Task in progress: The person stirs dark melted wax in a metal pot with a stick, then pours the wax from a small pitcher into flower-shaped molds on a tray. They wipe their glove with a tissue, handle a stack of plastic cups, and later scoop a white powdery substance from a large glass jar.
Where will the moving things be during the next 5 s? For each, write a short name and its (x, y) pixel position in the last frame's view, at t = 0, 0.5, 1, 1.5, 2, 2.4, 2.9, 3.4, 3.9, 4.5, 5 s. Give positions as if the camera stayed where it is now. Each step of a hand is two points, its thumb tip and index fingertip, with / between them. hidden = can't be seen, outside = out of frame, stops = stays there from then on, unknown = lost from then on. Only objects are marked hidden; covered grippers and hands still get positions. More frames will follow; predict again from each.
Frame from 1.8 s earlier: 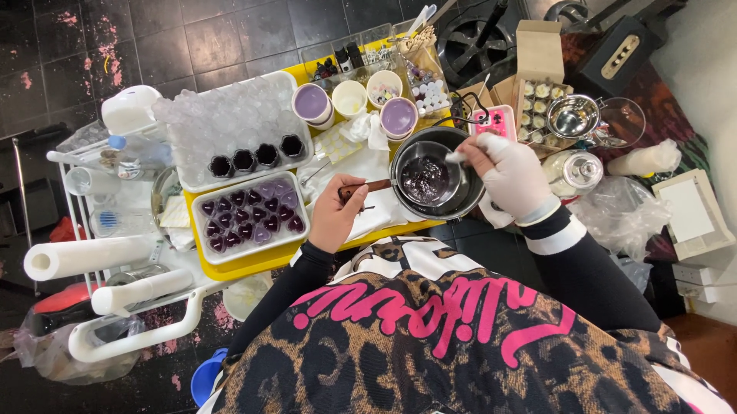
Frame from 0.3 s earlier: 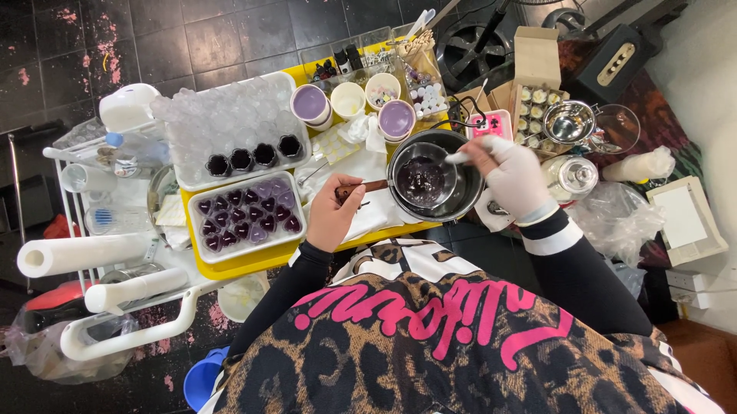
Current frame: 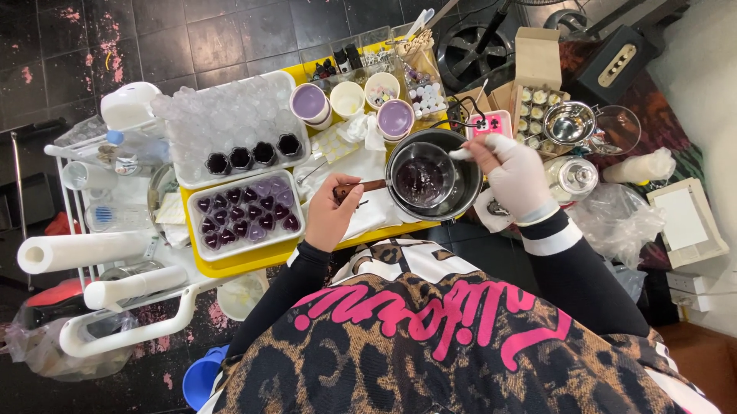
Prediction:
white-handled metal stirring stick: (454, 156) (464, 170) (457, 167) (458, 152) (473, 156) (470, 172) (467, 175) (489, 164) (490, 165) (473, 171) (465, 179)
right hand: (473, 148)/(466, 147) (480, 150)/(474, 154) (471, 152)/(466, 151) (474, 142)/(469, 139) (495, 160)/(490, 154) (478, 179)/(479, 178) (500, 163)/(487, 164) (532, 156)/(520, 156) (532, 161)/(522, 158) (493, 165)/(489, 163) (495, 167)/(484, 168)

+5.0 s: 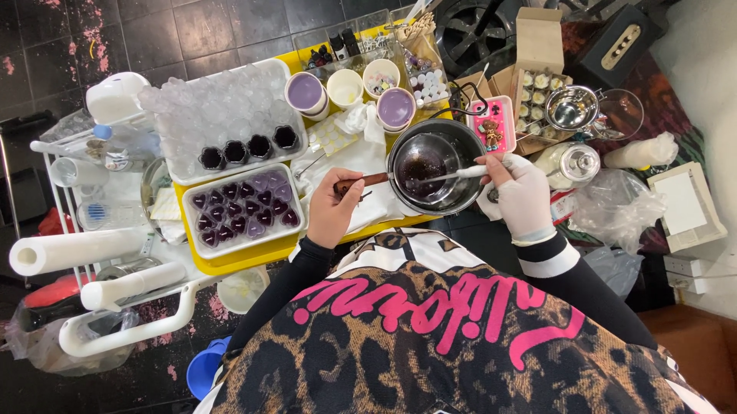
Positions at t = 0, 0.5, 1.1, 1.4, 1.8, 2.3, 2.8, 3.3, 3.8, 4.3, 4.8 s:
white-handled metal stirring stick: (458, 174) (481, 157) (469, 162) (471, 155) (465, 144) (466, 150) (469, 128) stops
small metal pot with wooden handle: (424, 166) (425, 166) (425, 164) (429, 162) (429, 162) (430, 167) (440, 145) stops
left hand: (361, 186)/(359, 179) (361, 186)/(360, 179) (362, 182)/(360, 175) (365, 181)/(361, 171) (364, 176)/(359, 167) (363, 178)/(353, 167) (346, 158)/(345, 152) (387, 113)/(385, 105) (363, 113)/(352, 114) (370, 120)/(378, 109) (340, 136)/(343, 128)
right hand: (490, 160)/(478, 162) (525, 149)/(513, 149) (492, 173)/(486, 167) (493, 163)/(489, 154) (483, 134)/(484, 120) (477, 141)/(482, 110) (507, 124)/(535, 98) (528, 174)/(564, 156) (518, 191)/(552, 173) (501, 203)/(534, 184) (538, 192)/(541, 186)

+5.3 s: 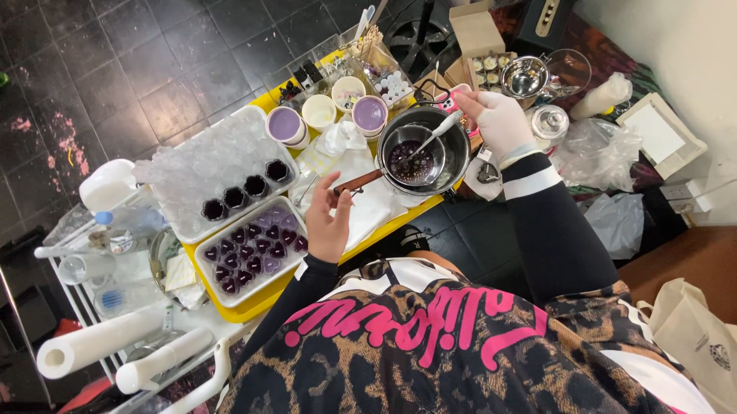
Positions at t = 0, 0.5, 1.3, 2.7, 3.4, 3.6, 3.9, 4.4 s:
white-handled metal stirring stick: (435, 133) (436, 135) (442, 163) (435, 152) (435, 149) (436, 160) stops
right hand: (457, 97)/(452, 102) (458, 127)/(448, 128) (458, 165)/(457, 165) (456, 151)/(449, 150) (459, 145)/(451, 145) (460, 154)/(453, 155) (470, 147)/(462, 149) (464, 150)/(456, 151)

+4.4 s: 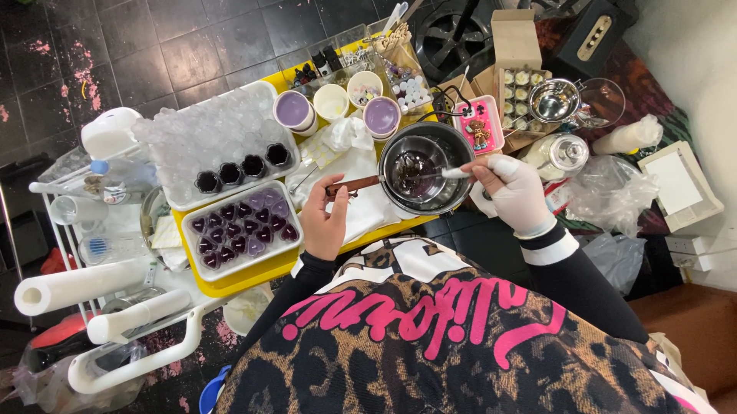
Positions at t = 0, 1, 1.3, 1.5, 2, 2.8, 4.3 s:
white-handled metal stirring stick: (448, 174) (447, 160) (451, 182) (450, 177) (448, 185) (452, 156) (441, 132)
small metal pot with wooden handle: (413, 169) (415, 169) (417, 170) (416, 169) (414, 165) (413, 166) (419, 150)
left hand: (344, 191)/(341, 177) (346, 192)/(343, 178) (348, 191)/(345, 177) (348, 191)/(345, 177) (347, 191)/(344, 177) (346, 191)/(340, 176) (335, 217)/(346, 231)
right hand: (474, 169)/(466, 168) (464, 172)/(460, 166) (462, 191)/(463, 188) (464, 187)/(463, 184) (459, 190)/(460, 188) (479, 151)/(470, 150) (540, 209)/(527, 231)

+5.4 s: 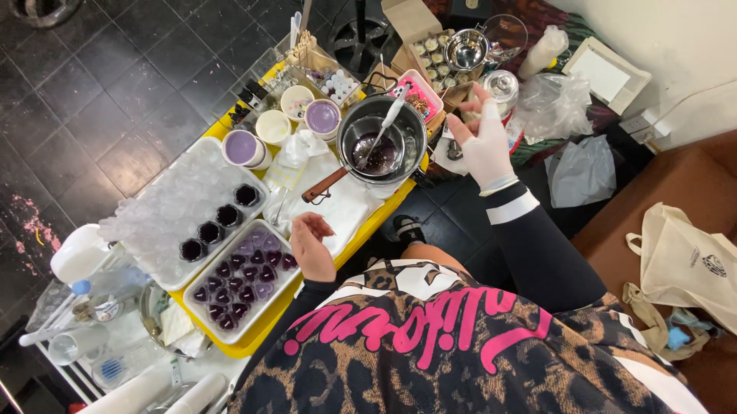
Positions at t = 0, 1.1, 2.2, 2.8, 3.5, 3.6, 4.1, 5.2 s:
stack of white cups in a plastic sleeve: (544, 52) (544, 52) (543, 60) (610, 3) (542, 115) (528, 126) (477, 167) (420, 232)
left hand: (296, 221)/(318, 219) (460, 143)/(464, 140) (459, 142)/(458, 140) (505, 99)/(498, 97) (528, 176)/(491, 125) (520, 186)/(479, 138) (485, 217)/(444, 168) (446, 265)/(395, 223)
right hand: (452, 118)/(472, 87) (553, 69)/(552, 75) (541, 63)/(547, 66) (650, 1)/outside (645, 73)/outside (616, 99)/(583, 18) (487, 197)/(465, 140) (452, 274)/(395, 190)

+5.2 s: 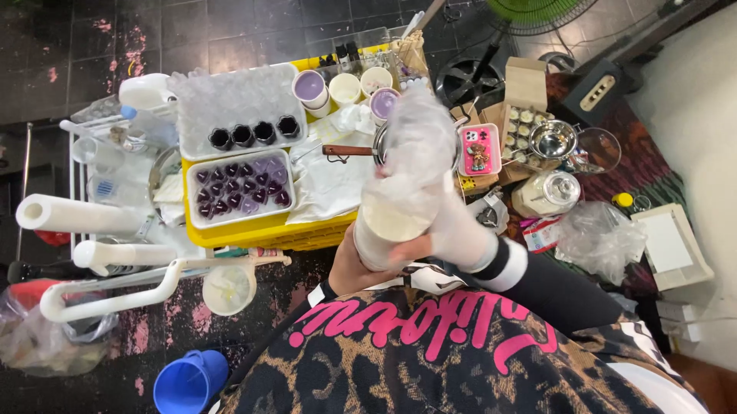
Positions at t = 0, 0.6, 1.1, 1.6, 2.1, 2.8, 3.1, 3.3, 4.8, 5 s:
stack of white cups in a plastic sleeve: (391, 224) (420, 218) (421, 202) (425, 194) (417, 217) (394, 204) (365, 203) (361, 204) (365, 186) (365, 186)
left hand: (397, 271)/(378, 210) (429, 259)/(402, 206) (433, 246)/(397, 199) (440, 241)/(402, 194) (376, 229)/(396, 196) (387, 209)/(392, 167) (350, 191)/(330, 144) (360, 184)/(336, 135) (367, 185)/(365, 144) (367, 183)/(364, 145)
right hand: (390, 261)/(389, 166) (455, 270)/(417, 173) (425, 240)/(408, 187) (424, 212)/(412, 157) (409, 220)/(389, 160) (409, 190)/(390, 137) (360, 216)/(351, 171) (360, 229)/(351, 194) (400, 166)/(376, 131) (398, 171)/(388, 151)

